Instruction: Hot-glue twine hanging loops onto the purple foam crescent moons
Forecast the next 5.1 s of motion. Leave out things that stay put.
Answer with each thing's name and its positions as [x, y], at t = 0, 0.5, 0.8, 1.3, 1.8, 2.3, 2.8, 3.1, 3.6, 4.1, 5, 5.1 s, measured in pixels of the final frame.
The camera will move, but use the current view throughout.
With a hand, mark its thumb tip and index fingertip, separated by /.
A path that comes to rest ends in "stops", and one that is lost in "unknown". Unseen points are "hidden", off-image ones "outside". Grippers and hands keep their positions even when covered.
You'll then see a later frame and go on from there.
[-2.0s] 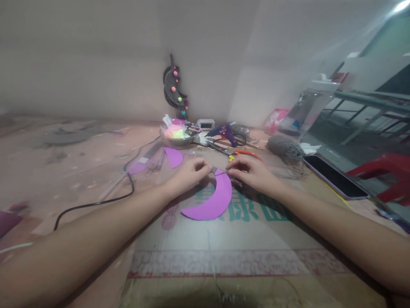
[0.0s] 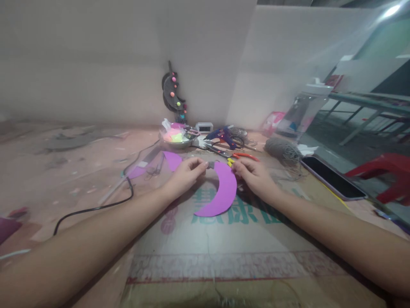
purple foam crescent moon: [226, 190] [228, 201] [228, 201] [230, 196] [229, 197] [229, 197] [229, 198] [229, 197] [230, 202] [231, 206] [232, 210] [232, 210]
gray twine strand: [236, 174] [215, 169] [215, 169] [211, 168] [211, 169] [210, 170] [210, 170] [211, 171] [216, 171] [218, 174] [219, 178] [220, 178]
left hand: [210, 163]/[204, 172] [216, 174]/[214, 173] [216, 173]/[214, 177] [204, 157]/[208, 162] [206, 165]/[204, 162] [204, 164]/[209, 161] [206, 165]/[207, 161] [205, 160]/[209, 163] [213, 171]/[211, 182] [215, 174]/[210, 186] [218, 178]/[214, 186] [218, 177]/[214, 185]
right hand: [233, 163]/[234, 174] [224, 175]/[232, 185] [224, 176]/[232, 185] [226, 171]/[233, 182] [226, 172]/[231, 182] [225, 173]/[235, 182] [225, 174]/[233, 184] [225, 173]/[234, 183] [226, 174]/[221, 171] [226, 173]/[222, 172] [223, 177]/[220, 180] [223, 176]/[221, 181]

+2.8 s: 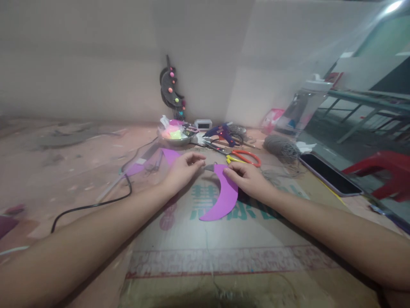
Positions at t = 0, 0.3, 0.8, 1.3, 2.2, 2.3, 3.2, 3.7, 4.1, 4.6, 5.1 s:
purple foam crescent moon: [227, 194] [227, 194] [229, 199] [230, 203] [231, 206] [231, 206] [228, 191] [226, 184] [221, 175] [222, 176] [218, 184]
gray twine strand: [209, 167] [209, 168] [215, 168] [217, 171] [218, 175] [218, 175] [237, 155] [235, 160] [227, 153] [227, 155] [208, 155]
left hand: [204, 162]/[205, 159] [204, 157]/[208, 160] [212, 168]/[209, 179] [214, 171]/[209, 183] [216, 175]/[213, 183] [216, 174]/[213, 182] [208, 165]/[205, 174] [204, 160]/[203, 169] [199, 153]/[198, 163] [200, 154]/[199, 164] [214, 165]/[213, 171]
right hand: [224, 171]/[231, 180] [224, 170]/[233, 180] [225, 170]/[220, 168] [225, 170]/[221, 169] [222, 174]/[219, 177] [222, 173]/[220, 178] [259, 135]/[253, 140] [242, 149]/[247, 163] [237, 157]/[237, 158] [234, 159]/[235, 164] [220, 170]/[225, 177]

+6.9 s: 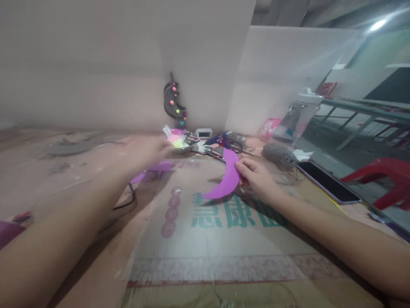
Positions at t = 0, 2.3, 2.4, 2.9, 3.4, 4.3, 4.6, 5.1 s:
purple foam crescent moon: [230, 179] [198, 154] [195, 153] [195, 153] [205, 172] [221, 194] [220, 199] [232, 165]
red and yellow scissors: [231, 166] [231, 166] [234, 160] [237, 157] stops
left hand: [175, 148]/[173, 151] [178, 133]/[176, 144] [178, 134]/[176, 145] [177, 134]/[177, 142] [190, 152]/[188, 161] [206, 164]/[207, 178] [213, 171]/[208, 174] [207, 161]/[211, 176]

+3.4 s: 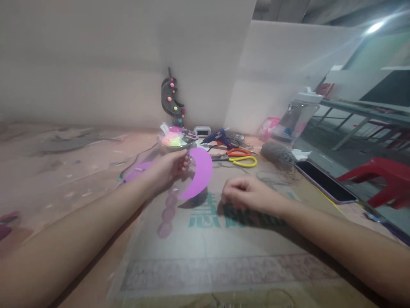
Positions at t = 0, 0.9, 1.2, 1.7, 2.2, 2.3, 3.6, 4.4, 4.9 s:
purple foam crescent moon: [203, 171] [219, 195] [218, 200] [230, 164] [224, 153] [217, 142] [219, 143] [193, 115] [148, 78]
gray twine strand: hidden [210, 172] [209, 171] [218, 171] [228, 171] [225, 173] [227, 182] [225, 179] [217, 148]
left hand: [187, 151]/[185, 160] [204, 163]/[205, 177] [211, 170]/[206, 173] [205, 160]/[209, 176] [208, 167]/[204, 175] [201, 161]/[198, 168] [202, 155]/[196, 168] [176, 131]/[176, 142] [139, 100]/[134, 104]
right hand: [223, 191]/[226, 205] [224, 175]/[230, 181] [223, 181]/[227, 189] [237, 178]/[237, 176] [228, 177]/[233, 173] [232, 169]/[236, 160] [238, 159]/[227, 162] [246, 190]/[249, 190] [270, 177]/[271, 179]

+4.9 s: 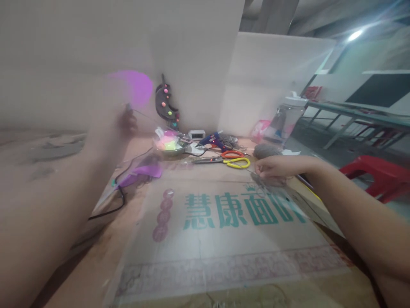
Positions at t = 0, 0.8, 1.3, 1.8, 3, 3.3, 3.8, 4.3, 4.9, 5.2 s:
purple foam crescent moon: [142, 86] [199, 149] [200, 151] [201, 153] [220, 161] [217, 154] [208, 149] [210, 152] stops
gray twine strand: [211, 151] [241, 174] [244, 173] [238, 174] [204, 178] [204, 174] [197, 167] stops
blue hot glue gun: [212, 139] [212, 139] [212, 139] [212, 139] [216, 135] [237, 120] [240, 161] [233, 174] stops
left hand: [133, 106]/[129, 110] [187, 159]/[184, 167] [188, 160]/[185, 169] [189, 161]/[185, 170] [205, 174]/[201, 183] [203, 172]/[201, 180] [196, 165]/[193, 176] stops
right hand: [262, 176]/[263, 178] [265, 192]/[264, 191] [261, 177]/[275, 179] [258, 172]/[267, 175] [215, 143]/[218, 140] [231, 133]/[230, 135] [233, 170]/[233, 174] [227, 181]/[230, 178] [226, 185]/[230, 184] unknown

